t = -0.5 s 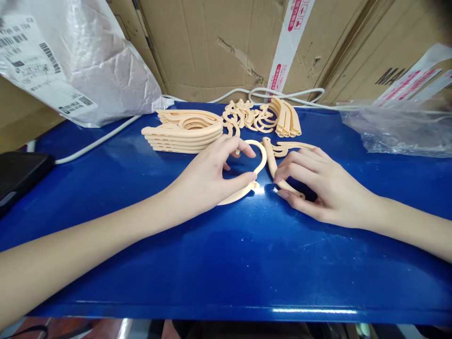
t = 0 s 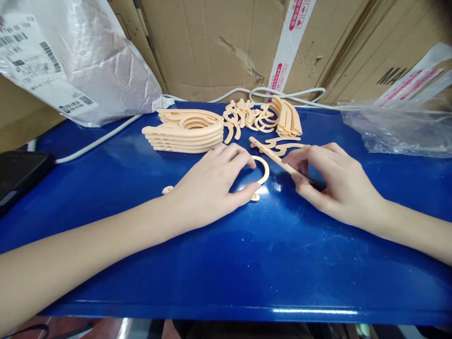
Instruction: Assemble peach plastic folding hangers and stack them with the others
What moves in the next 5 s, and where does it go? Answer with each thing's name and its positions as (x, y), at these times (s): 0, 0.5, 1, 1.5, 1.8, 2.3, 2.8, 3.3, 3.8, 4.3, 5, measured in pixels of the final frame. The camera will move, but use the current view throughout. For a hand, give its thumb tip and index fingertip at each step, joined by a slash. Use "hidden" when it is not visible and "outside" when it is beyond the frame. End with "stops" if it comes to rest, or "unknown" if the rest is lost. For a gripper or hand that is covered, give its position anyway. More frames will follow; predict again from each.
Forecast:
peach hanger hook with one arm attached: (251, 197) (246, 196) (243, 192) (255, 208) (255, 208) (255, 208) (253, 198) (251, 171) (245, 166) (250, 167) (237, 186)
peach plastic hanger arm: (284, 165) (292, 148) (295, 173) (289, 157) (287, 157) (288, 149) (289, 157) (312, 193) (294, 182) (299, 178) (301, 151)
left hand: (258, 186)/(255, 172) (258, 205)/(266, 173) (261, 203)/(267, 162) (249, 175)/(271, 163) (260, 159)/(264, 162) (267, 181)/(245, 175) (247, 205)/(234, 204) (257, 183)/(246, 176) (257, 174)/(253, 172) (261, 172)/(268, 167) (259, 179)/(266, 173)
right hand: (296, 177)/(287, 172) (318, 153)/(310, 137) (301, 170)/(308, 159) (304, 161)/(309, 146) (298, 166)/(294, 154) (299, 160)/(294, 156) (299, 163)/(291, 168) (320, 194)/(324, 197) (293, 175)/(305, 195) (299, 177)/(294, 172) (308, 172)/(300, 171)

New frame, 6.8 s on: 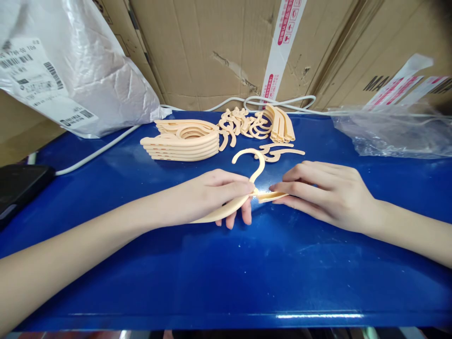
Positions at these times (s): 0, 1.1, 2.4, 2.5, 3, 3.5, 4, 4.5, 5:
peach hanger hook with one arm attached: (237, 202) (237, 205) (239, 207) (239, 206) (239, 204) (240, 215) (238, 210) stops
peach plastic hanger arm: (280, 195) (284, 194) (288, 194) (288, 195) (284, 200) (281, 203) stops
left hand: (260, 188)/(254, 217) (261, 191)/(273, 194) (264, 187)/(268, 198) (264, 185)/(268, 195) (263, 183)/(273, 189) (271, 200)/(268, 205) (267, 193)/(262, 199) (266, 193)/(271, 202) (266, 194)/(268, 202)

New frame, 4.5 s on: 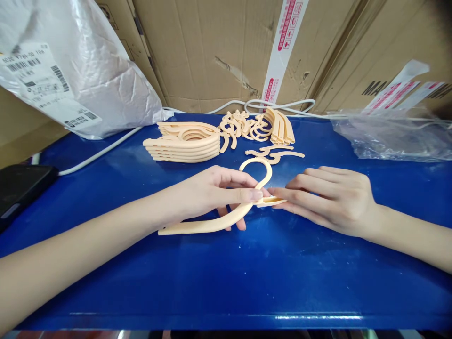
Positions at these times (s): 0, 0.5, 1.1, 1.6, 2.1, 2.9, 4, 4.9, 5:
left hand: (266, 195)/(271, 203) (266, 196)/(268, 204) (263, 192)/(267, 199) (268, 193)/(262, 200) (266, 195)/(263, 200) (261, 188)/(265, 200) (260, 187)/(270, 193) stops
right hand: (280, 204)/(276, 193) (280, 206)/(276, 195) (279, 212)/(274, 197) (280, 215)/(275, 198) (278, 215)/(274, 200) (277, 210)/(269, 198) stops

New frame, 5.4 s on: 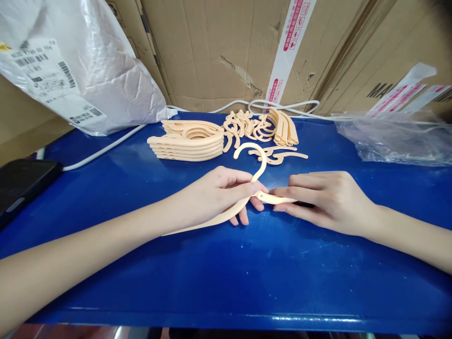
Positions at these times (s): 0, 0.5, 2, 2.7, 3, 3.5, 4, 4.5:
left hand: (265, 186)/(269, 201) (268, 186)/(267, 205) (267, 188)/(266, 207) (267, 188)/(267, 208) (267, 188)/(267, 209) (264, 185)/(270, 200) (266, 189)/(277, 198) (268, 190)/(280, 196)

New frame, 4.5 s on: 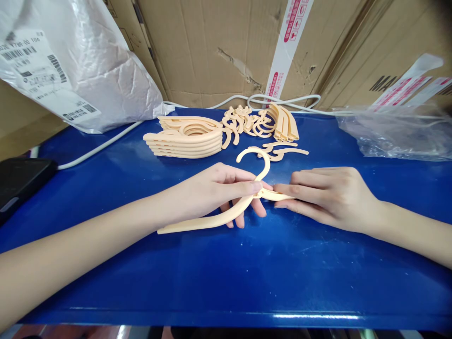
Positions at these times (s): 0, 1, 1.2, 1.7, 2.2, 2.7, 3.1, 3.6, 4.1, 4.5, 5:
peach hanger hook with one arm attached: (239, 207) (240, 209) (239, 209) (238, 208) (241, 215) (225, 198) (253, 185) (269, 188) (256, 184) (233, 195) (230, 191)
peach plastic hanger arm: (287, 197) (289, 196) (289, 195) (296, 183) (295, 188) (294, 186) (299, 188) (305, 205) (296, 200) stops
left hand: (268, 187)/(280, 193) (272, 191)/(269, 209) (271, 190)/(273, 198) (268, 188)/(272, 181) (266, 187)/(260, 197) (246, 167)/(250, 180) (254, 194)/(255, 201) (261, 196)/(258, 192) (267, 182)/(245, 203) (257, 172)/(248, 185) (253, 172)/(255, 175)
right hand: (281, 204)/(273, 192) (281, 204)/(271, 191) (281, 204)/(268, 191) (285, 188)/(277, 180) (283, 194)/(273, 188) (283, 193)/(274, 186) (286, 194)/(277, 187) (288, 218)/(291, 223) (282, 209)/(282, 210) (280, 205)/(275, 205) (283, 208)/(277, 205)

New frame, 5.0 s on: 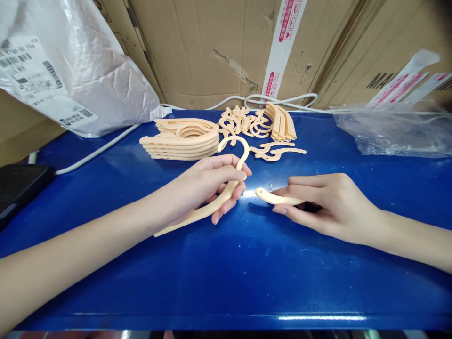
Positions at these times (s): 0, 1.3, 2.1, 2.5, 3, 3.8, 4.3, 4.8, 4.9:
peach hanger hook with one arm attached: (226, 193) (236, 200) (235, 201) (235, 203) (235, 203) (235, 203) (236, 207) stops
peach plastic hanger arm: (291, 201) (286, 196) (286, 199) (285, 202) (286, 196) (285, 199) (284, 203) (281, 207) (281, 207)
left hand: (248, 173)/(251, 176) (262, 180)/(277, 175) (260, 184)/(270, 182) (260, 187)/(272, 183) (261, 186)/(275, 187) (262, 188)/(280, 185) (264, 192)/(281, 188) (264, 193)/(271, 199) (264, 194)/(270, 199)
right hand: (279, 208)/(274, 206) (281, 206)/(267, 193) (280, 207)/(270, 202) (280, 213)/(265, 203) (280, 208)/(267, 201) (281, 211)/(262, 200) (279, 211)/(269, 202) stops

